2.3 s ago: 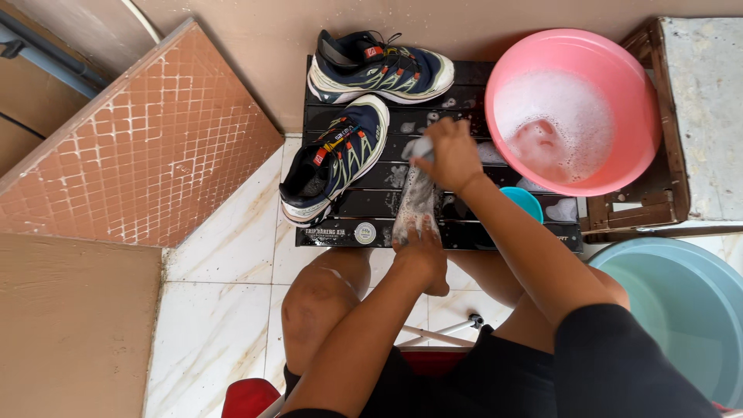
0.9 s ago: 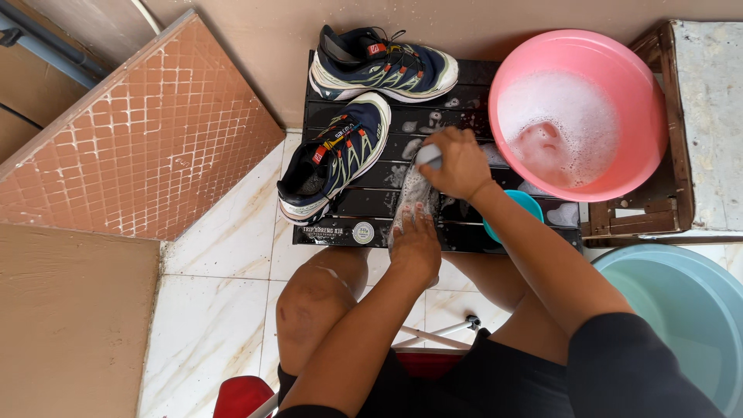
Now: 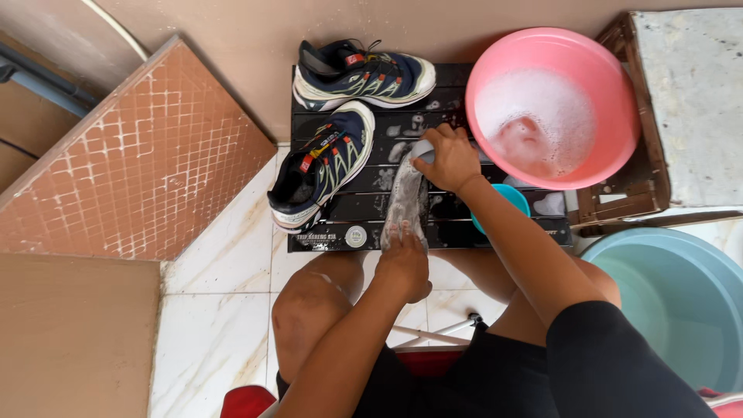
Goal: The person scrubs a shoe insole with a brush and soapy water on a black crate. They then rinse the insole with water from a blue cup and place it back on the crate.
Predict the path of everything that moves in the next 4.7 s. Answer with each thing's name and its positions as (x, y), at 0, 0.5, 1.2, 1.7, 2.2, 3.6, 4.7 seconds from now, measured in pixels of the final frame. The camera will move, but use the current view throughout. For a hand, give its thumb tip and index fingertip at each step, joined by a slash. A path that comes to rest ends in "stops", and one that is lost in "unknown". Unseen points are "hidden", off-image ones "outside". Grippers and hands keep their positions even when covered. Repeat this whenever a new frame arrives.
small pale blue scrub brush: (424, 152) (409, 196) (411, 166) (406, 162) (411, 173) (412, 158) (402, 166)
right hand: (414, 159)/(423, 140) (405, 201)/(396, 183) (407, 187)/(400, 169) (399, 184)/(391, 168) (409, 197)/(398, 179) (407, 180)/(410, 159) (401, 182)/(402, 163)

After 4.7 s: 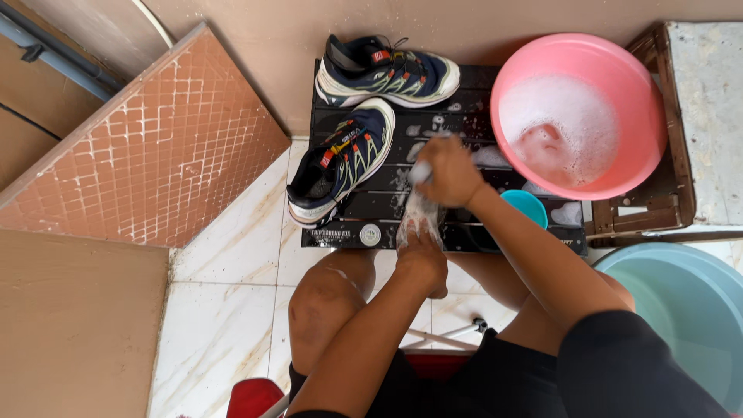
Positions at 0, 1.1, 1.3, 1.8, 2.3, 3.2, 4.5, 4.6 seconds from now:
small pale blue scrub brush: (421, 173) (415, 202) (422, 186) (433, 161) (419, 178) (433, 166) (423, 164) (420, 176)
left hand: (437, 297)/(427, 237) (435, 296)/(427, 239) (437, 296)/(429, 239) (442, 280)/(431, 231) (431, 284)/(429, 235) (438, 295)/(429, 251) (437, 272)/(436, 228) (433, 267)/(434, 231)
right hand: (419, 189)/(422, 169) (419, 201)/(417, 182) (424, 195)/(422, 177) (427, 175)/(429, 154) (418, 187)/(414, 173) (431, 179)/(431, 161) (415, 176)/(421, 157) (415, 187)/(417, 172)

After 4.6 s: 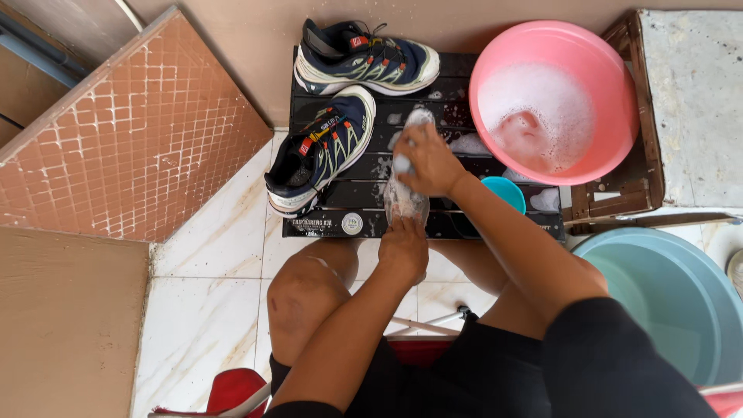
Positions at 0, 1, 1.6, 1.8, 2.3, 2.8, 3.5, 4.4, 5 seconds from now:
soapy black and red shoe insole: (409, 176) (418, 162) (417, 179) (414, 176) (412, 168) (415, 178) (414, 178) (411, 177) (412, 169)
small pale blue scrub brush: (403, 164) (396, 193) (424, 168) (424, 151) (417, 179) (419, 165) (416, 188) (421, 182) (423, 183)
left hand: (418, 254)/(419, 219) (421, 250)/(418, 222) (422, 249)/(421, 218) (421, 237)/(417, 212) (413, 231)/(416, 203) (397, 207)/(399, 169) (395, 225)/(400, 166) (387, 209)/(405, 165) (401, 221)/(401, 160)
right hand: (399, 175)/(400, 160) (392, 198)/(384, 180) (418, 186)/(416, 169) (419, 166)/(423, 147) (417, 187)/(413, 168) (415, 181)/(415, 154) (419, 206)/(408, 191) (417, 207)/(411, 186) (419, 199)/(415, 179)

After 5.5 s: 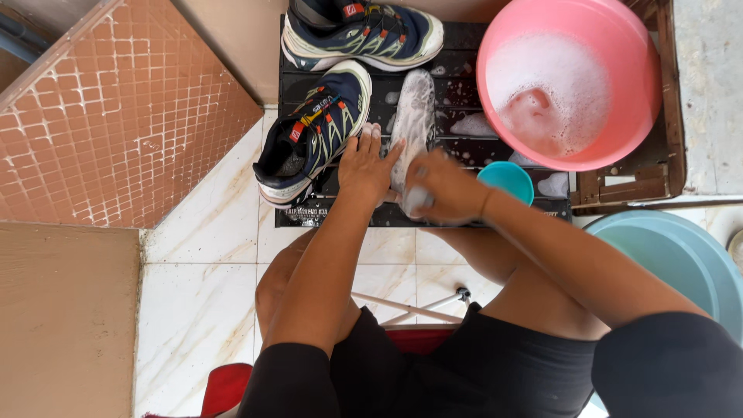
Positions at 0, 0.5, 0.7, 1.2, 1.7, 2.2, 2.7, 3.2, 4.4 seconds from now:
small pale blue scrub brush: (418, 200) (412, 216) (416, 194) (419, 167) (408, 210) (404, 213) (426, 190) (425, 171) (424, 153)
right hand: (411, 212)/(406, 195) (413, 218)/(403, 198) (415, 204)/(408, 187) (415, 192)/(410, 173) (407, 221)/(398, 203) (406, 216)/(400, 196) (420, 210)/(415, 189) (423, 194)/(414, 175) (417, 172)/(416, 145)

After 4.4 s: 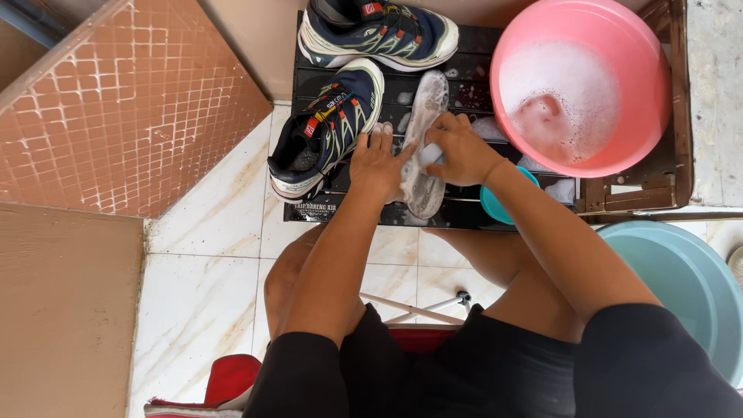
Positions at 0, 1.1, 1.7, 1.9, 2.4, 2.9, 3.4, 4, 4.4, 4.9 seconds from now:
soapy black and red shoe insole: (424, 144) (424, 153) (418, 143) (419, 136) (415, 149) (420, 144) (422, 138) (421, 141) (415, 150) (413, 157)
small pale blue scrub brush: (432, 154) (434, 140) (417, 153) (412, 180) (404, 154) (426, 128) (459, 148) (480, 125) (527, 91) (542, 105)
left hand: (400, 199)/(411, 143) (386, 173)/(414, 147) (430, 248)/(437, 215) (428, 276)/(439, 224) (434, 279)/(445, 224) (438, 205)/(438, 202) (436, 184)/(420, 163) (438, 183)/(429, 174) (403, 184)/(396, 189) (405, 224)/(412, 169)
right hand: (424, 172)/(425, 147) (419, 157)/(428, 134) (410, 164)/(415, 147) (409, 192)/(407, 175) (397, 176)/(398, 162) (413, 140)/(427, 120) (450, 151)/(466, 136) (475, 122)/(487, 120) (521, 88)/(534, 88) (525, 112)/(545, 104)

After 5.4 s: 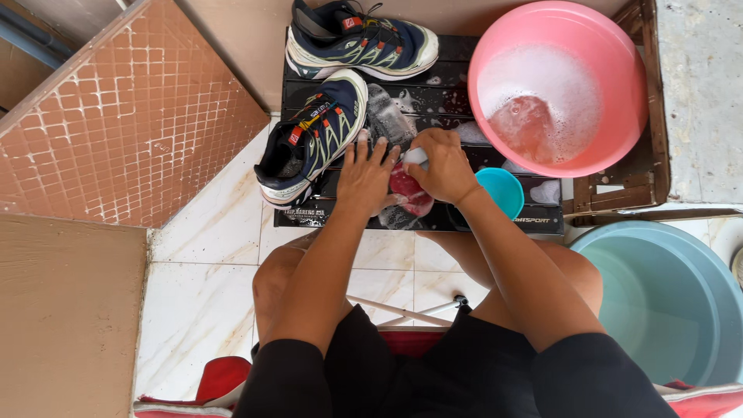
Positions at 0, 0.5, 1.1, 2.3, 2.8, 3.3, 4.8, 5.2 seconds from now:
soapy black and red shoe insole: (399, 153) (401, 155) (403, 172) (372, 193) (362, 192) (363, 194) (397, 194) (396, 181)
small pale blue scrub brush: (416, 157) (423, 152) (427, 149) (431, 152) (394, 182) (396, 161) (384, 187) (396, 146)
left hand: (402, 201)/(397, 147) (398, 207)/(411, 144) (406, 224)/(412, 161) (375, 185)/(370, 161) (372, 250)/(386, 202) (384, 261)/(389, 203) (403, 268)/(402, 205) (404, 267)/(404, 206)
right hand: (407, 171)/(412, 154) (411, 166)/(420, 142) (414, 165)/(422, 142) (419, 166)/(423, 135) (397, 191)/(394, 171) (391, 179)/(397, 156) (381, 190)/(377, 170) (384, 170)/(384, 151)

